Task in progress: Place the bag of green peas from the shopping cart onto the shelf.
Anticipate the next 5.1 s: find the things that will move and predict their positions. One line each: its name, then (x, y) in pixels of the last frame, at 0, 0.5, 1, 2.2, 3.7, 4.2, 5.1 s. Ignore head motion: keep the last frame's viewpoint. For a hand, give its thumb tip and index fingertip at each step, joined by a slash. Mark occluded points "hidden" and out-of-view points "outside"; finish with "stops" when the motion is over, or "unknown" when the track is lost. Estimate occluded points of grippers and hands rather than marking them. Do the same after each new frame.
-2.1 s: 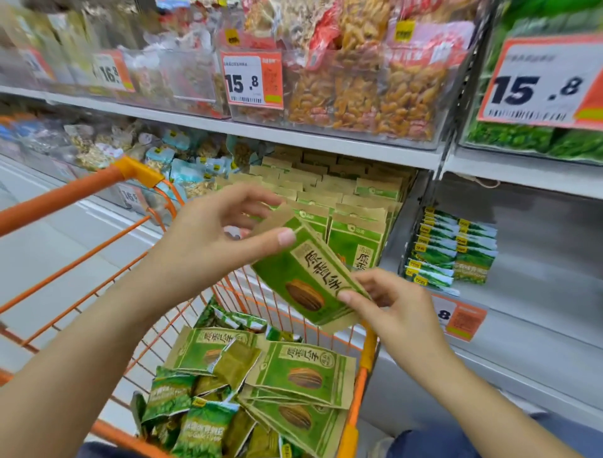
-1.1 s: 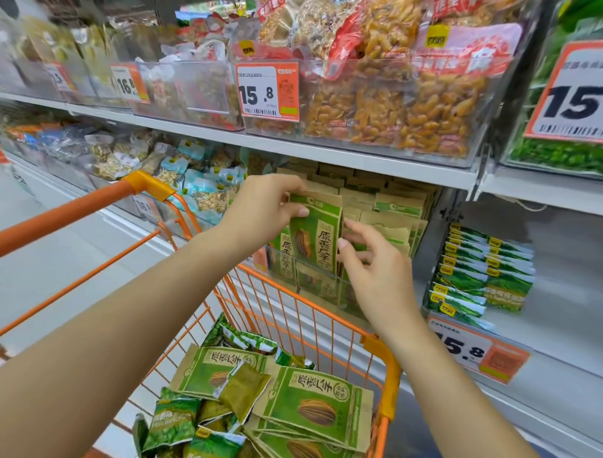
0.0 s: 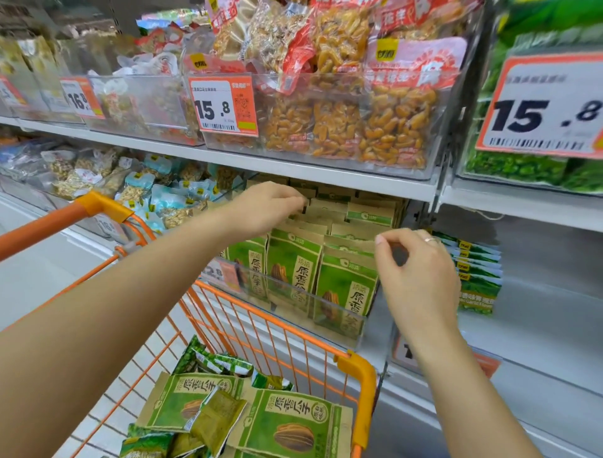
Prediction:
green and tan sunflower seed packets: (294, 428) (294, 428) (294, 428) (294, 428) (213, 244) (238, 231) (243, 241)
left hand: (304, 201)/(310, 205) (332, 222)/(326, 226) (318, 210)/(316, 216) (245, 432)/(258, 384) (188, 236)/(191, 222) (230, 230)/(240, 199) (238, 247)/(233, 235)
right hand: (382, 236)/(376, 240) (383, 238)/(391, 232) (379, 242)/(383, 233) (276, 341)/(268, 341) (232, 267)/(237, 234) (336, 220)/(321, 210) (350, 234)/(331, 229)

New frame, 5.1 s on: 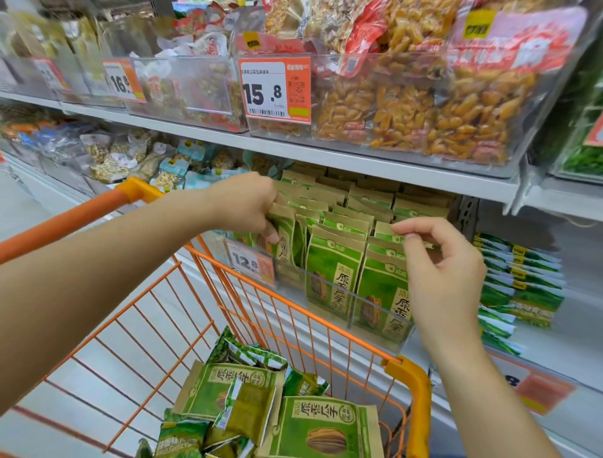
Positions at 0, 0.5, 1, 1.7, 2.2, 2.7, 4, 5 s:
green and tan sunflower seed packets: (283, 234) (283, 228) (290, 239) (292, 255) (293, 258) (289, 254) stops
green and tan sunflower seed packets: (224, 392) (224, 392) (224, 392) (224, 392) (224, 392) (224, 392) (246, 359) (243, 224)
left hand: (278, 241)/(273, 227) (287, 225)/(285, 199) (274, 256)/(287, 195) (285, 255)/(284, 218) (298, 246)/(299, 220) (285, 271)/(278, 272) (242, 366)/(249, 337) (234, 218)/(242, 207)
right hand: (408, 235)/(390, 228) (391, 236)/(370, 233) (397, 239)/(377, 236) (398, 241)/(376, 237) (397, 241)/(375, 238) (316, 304)/(298, 306) (251, 382)/(257, 355) (337, 284)/(327, 278)

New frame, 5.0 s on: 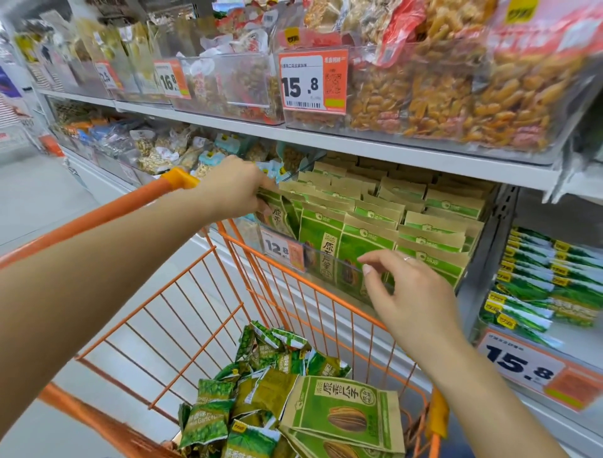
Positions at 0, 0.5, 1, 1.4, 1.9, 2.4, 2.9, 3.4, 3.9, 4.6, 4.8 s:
green and tan sunflower seed packets: (345, 412) (345, 412) (345, 412) (345, 412) (345, 412) (345, 412) (351, 394) (378, 300) (553, 299) (581, 326) (581, 326)
left hand: (269, 205)/(276, 196) (285, 203)/(289, 189) (289, 208)/(290, 194) (291, 224)/(289, 206) (286, 219)/(288, 198) (310, 395)/(308, 372) (315, 417)/(336, 341) (377, 310)/(396, 182) (446, 215)/(447, 207) (433, 236)/(436, 223) (438, 241)/(439, 228)
right hand: (367, 268)/(357, 262) (360, 269)/(350, 266) (364, 273)/(355, 272) (361, 274)/(350, 273) (362, 275)/(353, 274) (350, 324)/(350, 298) (339, 327)/(342, 275) (390, 304)/(396, 274) (559, 282)/(569, 259) (580, 298)/(592, 276) (580, 299)/(592, 278)

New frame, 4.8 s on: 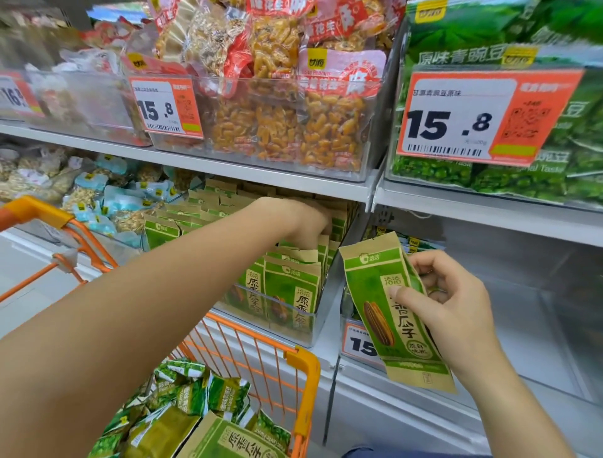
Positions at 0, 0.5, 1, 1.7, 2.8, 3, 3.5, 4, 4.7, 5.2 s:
green and tan sunflower seed packets: (394, 310) (382, 305) (388, 299) (300, 248) (293, 295) (289, 296) (281, 292) stops
green and tan sunflower seed packets: (231, 444) (231, 444) (231, 444) (231, 444) (231, 444) (231, 444) outside (232, 433) (185, 264) (229, 302)
left hand: (313, 249)/(317, 237) (326, 247)/(322, 231) (292, 289)/(314, 245) (293, 273)/(263, 206) (290, 279)/(290, 256) (282, 282)/(280, 260) outside/(241, 410) (206, 449)/(233, 372) (181, 260)/(188, 236) (223, 296)/(234, 285)
right hand: (389, 289)/(395, 270) (386, 287)/(391, 271) (396, 277)/(401, 261) (313, 252)/(323, 239) (297, 290)/(315, 279) (288, 292)/(307, 260) (243, 359)/(237, 333) (220, 377)/(227, 314) (266, 273)/(262, 258) (314, 257)/(301, 252)

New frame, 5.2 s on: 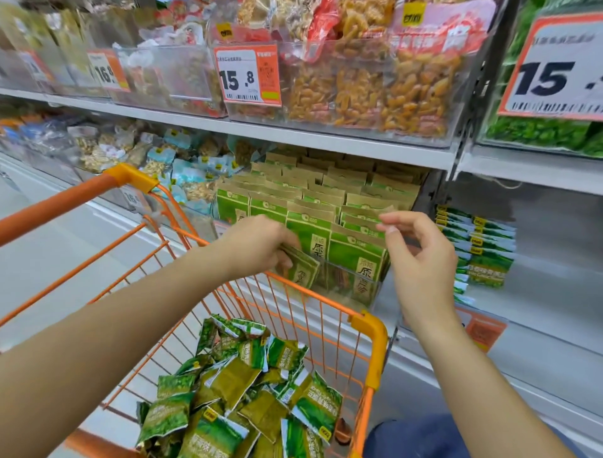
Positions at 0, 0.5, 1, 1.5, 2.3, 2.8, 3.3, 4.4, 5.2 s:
green and tan sunflower seed packets: (298, 265) (287, 220) (272, 239) (216, 225) (142, 199) (137, 201) (92, 181) (171, 189) (294, 209)
left hand: (290, 261)/(298, 252) (273, 214)/(281, 196) (261, 233)/(268, 220) (215, 222)/(215, 205) (161, 195)/(152, 183) (159, 195)/(152, 181) (119, 179)/(109, 167) (190, 191)/(179, 176) (283, 216)/(291, 195)
right hand: (389, 225)/(378, 217) (387, 228)/(371, 221) (348, 248)/(333, 238) (276, 248)/(288, 256) (248, 241)/(250, 250) (241, 246)/(249, 248) (218, 218)/(221, 216) (302, 228)/(295, 221) (407, 202)/(405, 197)

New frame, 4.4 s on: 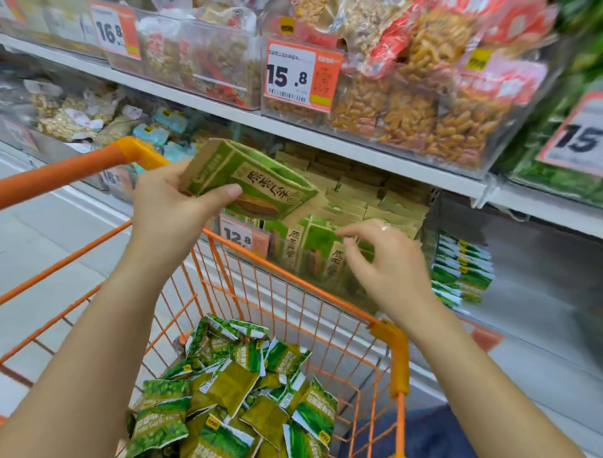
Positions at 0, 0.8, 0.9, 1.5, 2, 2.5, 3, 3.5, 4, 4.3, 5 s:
green and tan sunflower seed packets: (255, 183) (358, 223) (356, 221) (374, 236) (383, 253) (437, 237) (458, 242) (381, 270) (325, 226) (331, 234) (305, 209)
left hand: (238, 184)/(235, 167) (340, 224)/(363, 205) (339, 221)/(356, 197) (357, 231)/(380, 214) (375, 239)/(382, 225) (369, 266)/(374, 258) (366, 285)/(369, 286) (364, 273)/(374, 255) (314, 237)/(317, 221) (328, 242)/(323, 211) (297, 197)/(292, 184)
right hand: (345, 236)/(335, 228) (422, 221)/(417, 216) (411, 224)/(408, 228) (434, 215)/(426, 211) (392, 274)/(399, 229) (426, 252)/(435, 242) (442, 260)/(456, 251) (382, 276)/(391, 250) (346, 234)/(348, 199) (341, 228)/(343, 217) (320, 190)/(324, 181)

